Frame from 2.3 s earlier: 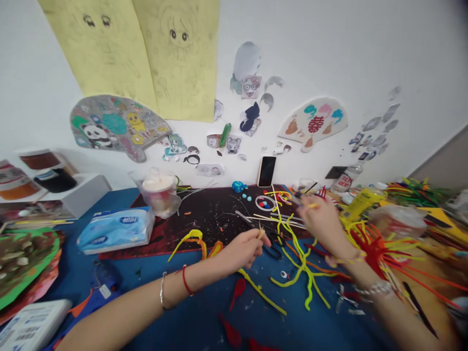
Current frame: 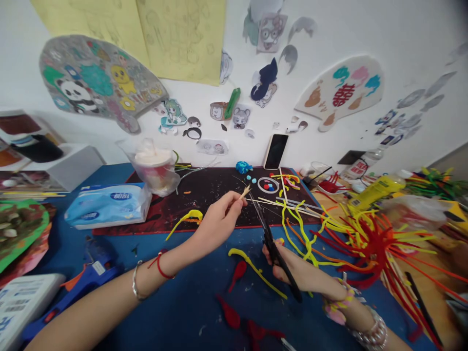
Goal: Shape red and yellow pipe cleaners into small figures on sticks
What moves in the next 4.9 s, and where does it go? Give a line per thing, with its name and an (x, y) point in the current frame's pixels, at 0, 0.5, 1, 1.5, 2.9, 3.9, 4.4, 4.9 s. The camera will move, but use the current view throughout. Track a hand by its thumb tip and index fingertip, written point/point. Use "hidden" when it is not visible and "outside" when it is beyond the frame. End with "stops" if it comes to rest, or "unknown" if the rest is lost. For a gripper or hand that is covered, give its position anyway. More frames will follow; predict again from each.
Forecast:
black-handled scissors: (271, 244) (275, 250) (271, 251) (269, 257) (270, 258) (265, 251) (264, 252) (265, 255)
short wooden stick: (243, 195) (262, 225) (260, 226) (261, 229) hidden hidden hidden hidden
left hand: (242, 204)/(247, 211) (254, 227)/(262, 231) (254, 228)/(257, 231) (252, 234)/(252, 238) (256, 262)/(259, 257) (248, 241)/(250, 239) (241, 234)/(245, 236) (247, 249)/(253, 246)
right hand: (268, 270)/(267, 260) (278, 273)/(260, 257) (272, 274)/(263, 266) (262, 274)/(263, 271) (243, 293)/(245, 263) (251, 278)/(248, 249) (250, 277)/(259, 274) (250, 285)/(250, 252)

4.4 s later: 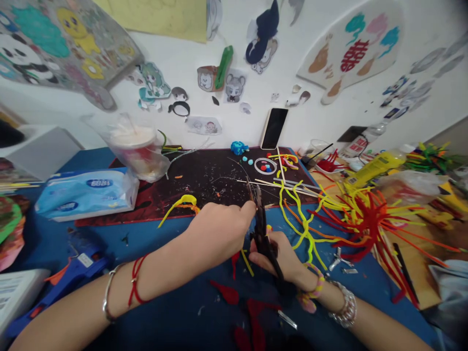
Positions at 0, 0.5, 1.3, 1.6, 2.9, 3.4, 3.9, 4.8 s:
black-handled scissors: (262, 237) (264, 240) (263, 234) (270, 229) (266, 240) (266, 249) (259, 238) (260, 234)
left hand: (236, 218)/(241, 220) (243, 233)/(250, 230) (248, 217)/(246, 221) (260, 216)/(260, 235) (248, 223)/(249, 220) (246, 232)/(251, 224) (239, 219)/(243, 220) (246, 216)/(242, 217)
right hand: (247, 260)/(256, 256) (248, 268)/(247, 236) (252, 258)/(245, 234) (259, 261)/(249, 238) (252, 268)/(255, 258) (246, 281)/(248, 258) (243, 260)/(248, 251) (251, 259)/(253, 253)

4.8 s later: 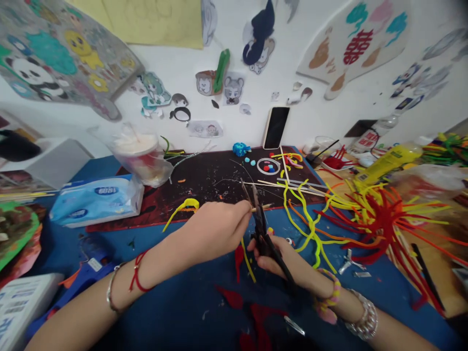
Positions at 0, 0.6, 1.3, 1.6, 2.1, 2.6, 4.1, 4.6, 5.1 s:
black-handled scissors: (263, 237) (265, 236) (269, 251) (263, 240) (271, 240) (274, 251) (272, 243) (273, 243) (269, 246)
short wooden stick: (253, 210) hidden hidden hidden (266, 220) (275, 231) (266, 219) (266, 216) (268, 225)
left hand: (246, 219)/(243, 221) (245, 218)/(243, 221) (251, 236)/(252, 237) (242, 220)/(242, 224) (256, 230)/(254, 231) (257, 240)/(259, 240) (256, 227)/(256, 224) (256, 224)/(260, 223) (253, 233)/(259, 232)
right hand: (254, 264)/(256, 256) (253, 263)/(271, 264) (255, 273)/(258, 262) (249, 260)/(259, 264) (257, 267)/(251, 241) (254, 281)/(253, 254) (259, 268)/(257, 255) (254, 264)/(266, 266) (252, 272)/(254, 252)

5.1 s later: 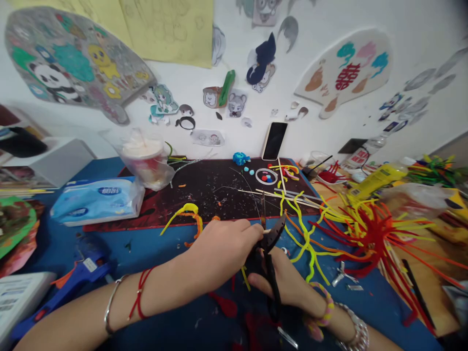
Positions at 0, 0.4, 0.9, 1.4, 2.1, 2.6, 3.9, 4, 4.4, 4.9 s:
black-handled scissors: (265, 253) (260, 246) (263, 248) (259, 243) (260, 249) (262, 242) (262, 246) (260, 243) (265, 252) (267, 241)
short wooden stick: (265, 231) (259, 223) (262, 226) (252, 212) (255, 216) (258, 219) hidden hidden (267, 232) (258, 213)
left hand: (251, 239)/(256, 238) (243, 231)/(249, 229) (244, 233)/(252, 228) (239, 220)/(246, 215) (249, 234)/(252, 226) (242, 227)/(245, 227) (240, 231)/(244, 233) (236, 224)/(239, 227) (252, 239)/(252, 239) (253, 219)/(249, 228)
right hand: (248, 278)/(250, 259) (243, 266)/(249, 262) (247, 270)/(249, 253) (245, 258)/(257, 266) (246, 267)/(254, 265) (249, 266)/(249, 246) (248, 274)/(252, 268) (250, 267)/(259, 273) (248, 279)/(248, 248) (252, 264)/(259, 264)

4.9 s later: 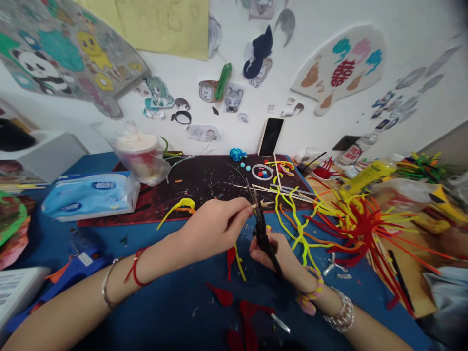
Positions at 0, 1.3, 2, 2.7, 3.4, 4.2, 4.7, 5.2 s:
black-handled scissors: (262, 233) (257, 232) (257, 232) (257, 236) (254, 231) (256, 231) (256, 223) (256, 223)
short wooden stick: (253, 206) (251, 199) (248, 205) (254, 215) (248, 208) (248, 204) (230, 205) (230, 205)
left hand: (248, 211)/(244, 220) (240, 210)/(241, 207) (243, 211)/(238, 218) (247, 217)/(243, 223) (240, 214)/(241, 213) (253, 220)/(248, 203) unknown
right hand: (247, 255)/(254, 255) (245, 251)/(246, 249) (243, 257)/(246, 254) (244, 260)/(242, 250) (246, 255)/(245, 258) (245, 255)/(245, 257) (248, 246)/(245, 252) (248, 247)/(245, 252)

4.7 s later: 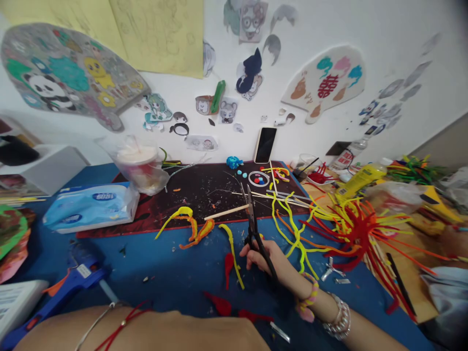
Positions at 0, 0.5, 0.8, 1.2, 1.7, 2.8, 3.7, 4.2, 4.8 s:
black-handled scissors: (253, 229) (253, 229) (253, 229) (254, 229) (253, 230) (267, 223) (249, 227) stops
short wooden stick: (227, 213) (227, 212) (227, 212) (228, 212) (240, 206) (238, 195) (239, 201) (242, 205) (252, 216)
right hand: (245, 252)/(243, 259) (245, 253)/(243, 258) (246, 253)/(243, 257) (245, 252)/(243, 257) (244, 253)/(243, 259) (257, 237)/(269, 230) unknown

